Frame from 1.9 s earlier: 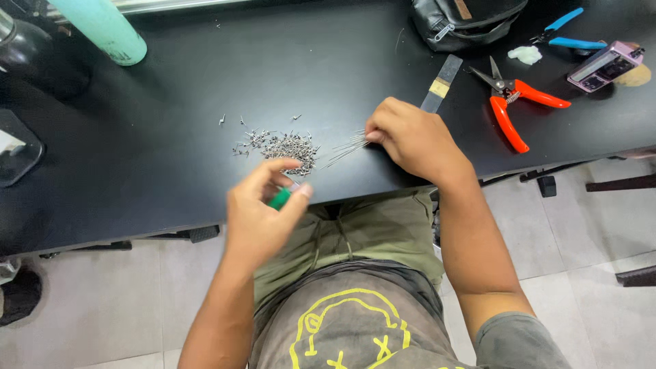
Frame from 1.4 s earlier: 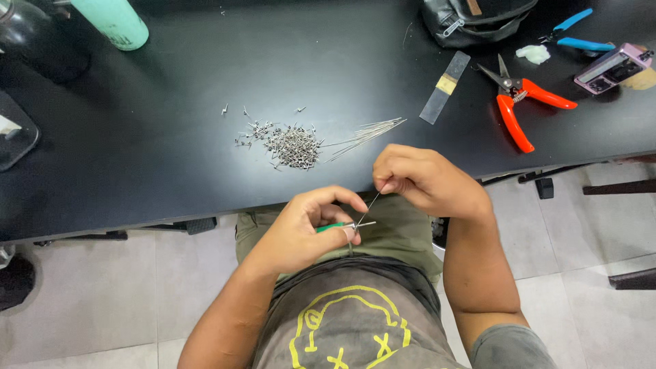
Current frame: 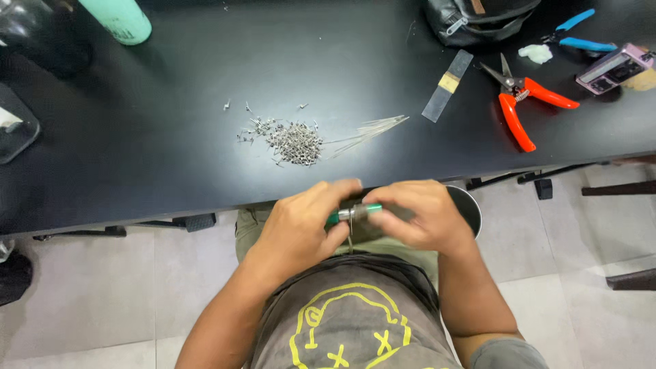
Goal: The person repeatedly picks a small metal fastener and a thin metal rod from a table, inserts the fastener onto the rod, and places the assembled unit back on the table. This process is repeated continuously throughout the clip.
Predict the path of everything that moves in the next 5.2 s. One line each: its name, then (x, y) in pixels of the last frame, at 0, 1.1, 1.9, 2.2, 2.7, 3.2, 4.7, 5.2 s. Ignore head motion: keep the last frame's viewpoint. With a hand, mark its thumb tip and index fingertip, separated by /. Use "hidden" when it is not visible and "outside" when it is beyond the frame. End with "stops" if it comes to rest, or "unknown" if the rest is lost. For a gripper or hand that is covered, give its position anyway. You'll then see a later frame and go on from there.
green-handled tool with thin metal pin: (337, 216) (336, 210) (275, 181) (305, 203) (328, 212) (337, 221) (340, 216) (341, 214)
thin metal rod: hidden hidden hidden hidden hidden (369, 203) (355, 212) (352, 215)
left hand: (342, 215)/(361, 190) (342, 214)/(357, 175) (298, 178)/(295, 151) (327, 198)/(327, 174) (347, 211)/(357, 197) (355, 227)/(368, 212) (347, 219)/(363, 190) (340, 215)/(352, 209)
right hand: (372, 212)/(369, 208) (368, 197)/(362, 211) (380, 123)/(388, 127) (379, 122)/(386, 124) (397, 119)/(401, 125) (375, 185)/(377, 188) (372, 193)/(378, 223) (368, 210)/(363, 196)

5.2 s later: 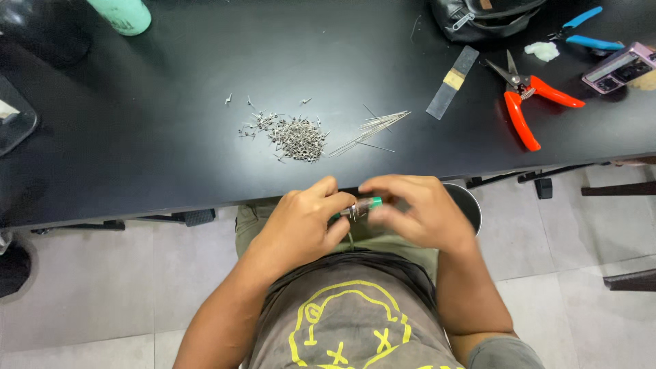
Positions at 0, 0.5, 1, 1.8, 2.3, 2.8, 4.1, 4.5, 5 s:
green-handled tool with thin metal pin: (342, 212) (335, 207) (270, 168) (341, 220) (333, 210) (342, 215) (338, 210) (294, 172) (300, 200)
green-handled winding tool with round metal head: (370, 204) (383, 194) (402, 121) (394, 166) (388, 199) (376, 211) (365, 205) (404, 145) hidden
thin metal rod: hidden hidden hidden (370, 210) (345, 197) (359, 202) (355, 206) hidden hidden
left hand: (341, 213)/(353, 207) (346, 221)/(355, 162) (300, 153)/(284, 135) (363, 224)/(376, 208) (353, 215)/(351, 195) (359, 229)/(354, 191) (343, 213)/(359, 173) (313, 173)/(309, 136) (329, 197)/(330, 174)
right hand: (370, 208)/(365, 194) (383, 200)/(372, 187) (388, 130)/(389, 126) (373, 196)/(373, 198) (385, 202)/(381, 195) (383, 190)/(392, 226) (373, 196)/(366, 210) (391, 159)/(387, 131) (392, 123)/(393, 129)

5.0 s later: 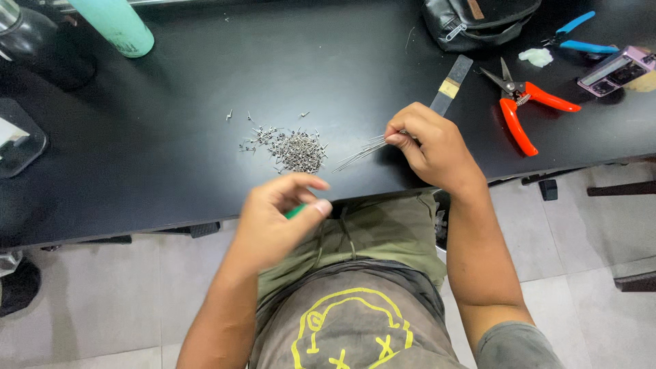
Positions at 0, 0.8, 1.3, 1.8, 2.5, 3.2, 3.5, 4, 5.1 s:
green-handled tool with thin metal pin: (298, 211) (336, 232) (327, 219) (339, 226) (341, 223) (342, 223) (331, 214) (272, 182) (332, 218)
green-handled winding tool with round metal head: hidden hidden (382, 209) (367, 221) (372, 218) (369, 220) (380, 200) hidden (387, 210)
thin metal rod: hidden (362, 224) (342, 207) (358, 211) (352, 228) (358, 220) (346, 210) hidden hidden
left hand: (326, 207)/(326, 185) (355, 239)/(368, 220) (346, 226)/(346, 205) (349, 234)/(349, 213) (341, 222)/(347, 225) (348, 226)/(363, 190) (347, 233)/(347, 174) (302, 168)/(281, 153) (348, 227)/(349, 203)
right hand: (386, 133)/(388, 138) (365, 211)/(367, 211) (379, 216)/(372, 201) (375, 213)/(375, 224) (367, 237)/(360, 218) (368, 207)/(377, 237) (383, 202)/(372, 193) (367, 146)/(370, 143) (385, 217)/(378, 205)

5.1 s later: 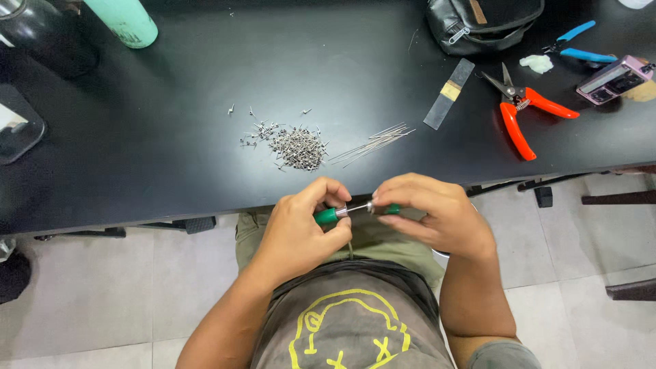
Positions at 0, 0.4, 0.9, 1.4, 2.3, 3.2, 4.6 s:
green-handled winding tool with round metal head: (384, 208) (359, 217) (369, 218) (365, 215) (371, 207) hidden (360, 216)
thin metal rod: hidden hidden hidden hidden hidden (378, 158) (353, 206)
left hand: (345, 225)/(347, 200) (346, 229)/(350, 209) (340, 223)/(350, 195) (340, 215)/(359, 194) (341, 221)/(353, 169) (355, 220)/(365, 201) (349, 229)/(354, 211)
right hand: (382, 215)/(375, 203) (371, 225)/(369, 235) (372, 191)/(382, 233) (369, 198)/(371, 226) (371, 212)/(361, 204) (385, 150)/(385, 155) (373, 223)/(373, 235)

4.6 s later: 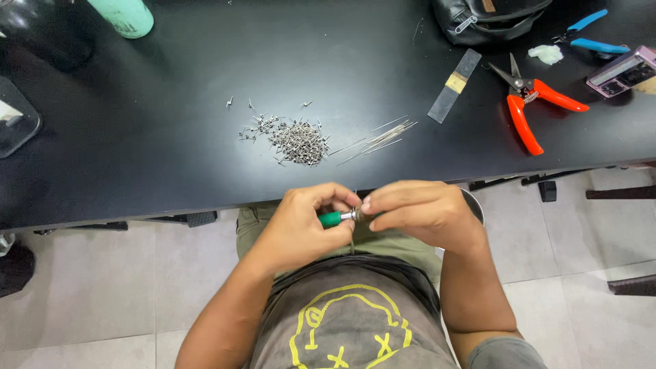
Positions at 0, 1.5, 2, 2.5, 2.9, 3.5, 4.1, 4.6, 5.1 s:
green-handled tool with thin metal pin: (333, 219) (338, 219) (286, 166) (310, 206) (338, 218) (333, 211) (335, 217) (345, 212) (343, 215)
green-handled winding tool with round metal head: (362, 213) (366, 217) (424, 119) (414, 142) (407, 160) (393, 193) (365, 211) (370, 208) (374, 212)
thin metal rod: (355, 203) (357, 217) hidden hidden hidden hidden hidden hidden hidden
thin metal rod: hidden hidden hidden (386, 148) (374, 165) (352, 198) (354, 204) (354, 222) (354, 221)
left hand: (351, 226)/(355, 207) (341, 221)/(361, 179) (309, 165)/(299, 134) (332, 206)/(338, 182) (354, 221)/(367, 206) (350, 218)/(357, 195) (353, 226)/(355, 204) (342, 216)/(349, 211) (342, 215)/(352, 209)
right hand: (375, 221)/(375, 233) (369, 203)/(371, 224) (410, 130)/(404, 105) (399, 123)/(401, 128) (390, 159)/(394, 161) (391, 201)/(381, 179) (378, 216)/(376, 228) (375, 208)/(368, 193) (369, 218)/(364, 211)

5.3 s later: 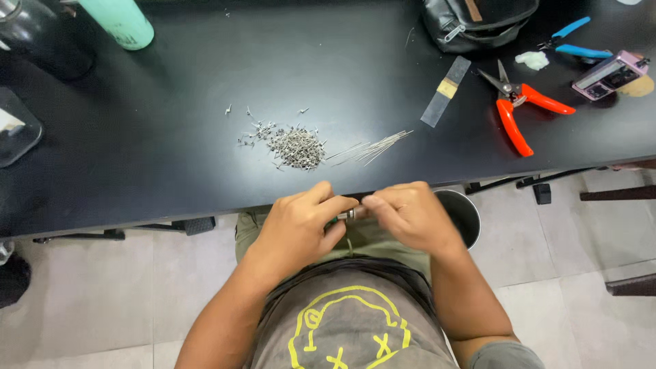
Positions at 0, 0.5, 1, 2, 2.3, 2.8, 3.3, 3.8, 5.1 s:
green-handled tool with thin metal pin: (341, 216) (339, 217) (314, 195) (338, 228) (329, 217) (330, 223) (341, 217) (340, 216) (257, 168)
green-handled winding tool with round metal head: (361, 212) (364, 213) (423, 149) (399, 180) (391, 190) (358, 216) (366, 215) (369, 210) hidden
thin metal rod: hidden hidden hidden (367, 218) (347, 194) (350, 203) (349, 227) (352, 213) hidden
left hand: (336, 215)/(349, 208) (341, 221)/(355, 189) (332, 204)/(330, 153) (359, 232)/(371, 217) (347, 222)/(352, 201) (347, 229)/(350, 210) (339, 216)/(345, 213) (346, 218)/(363, 191) (285, 154)/(262, 131)
right hand: (363, 194)/(376, 220) (367, 199)/(372, 229) (411, 163)/(405, 134) (371, 205)/(373, 210) (390, 198)/(373, 177) (373, 223)/(371, 234) (366, 223)/(361, 211) (369, 212)/(368, 209) (348, 149)/(351, 146)

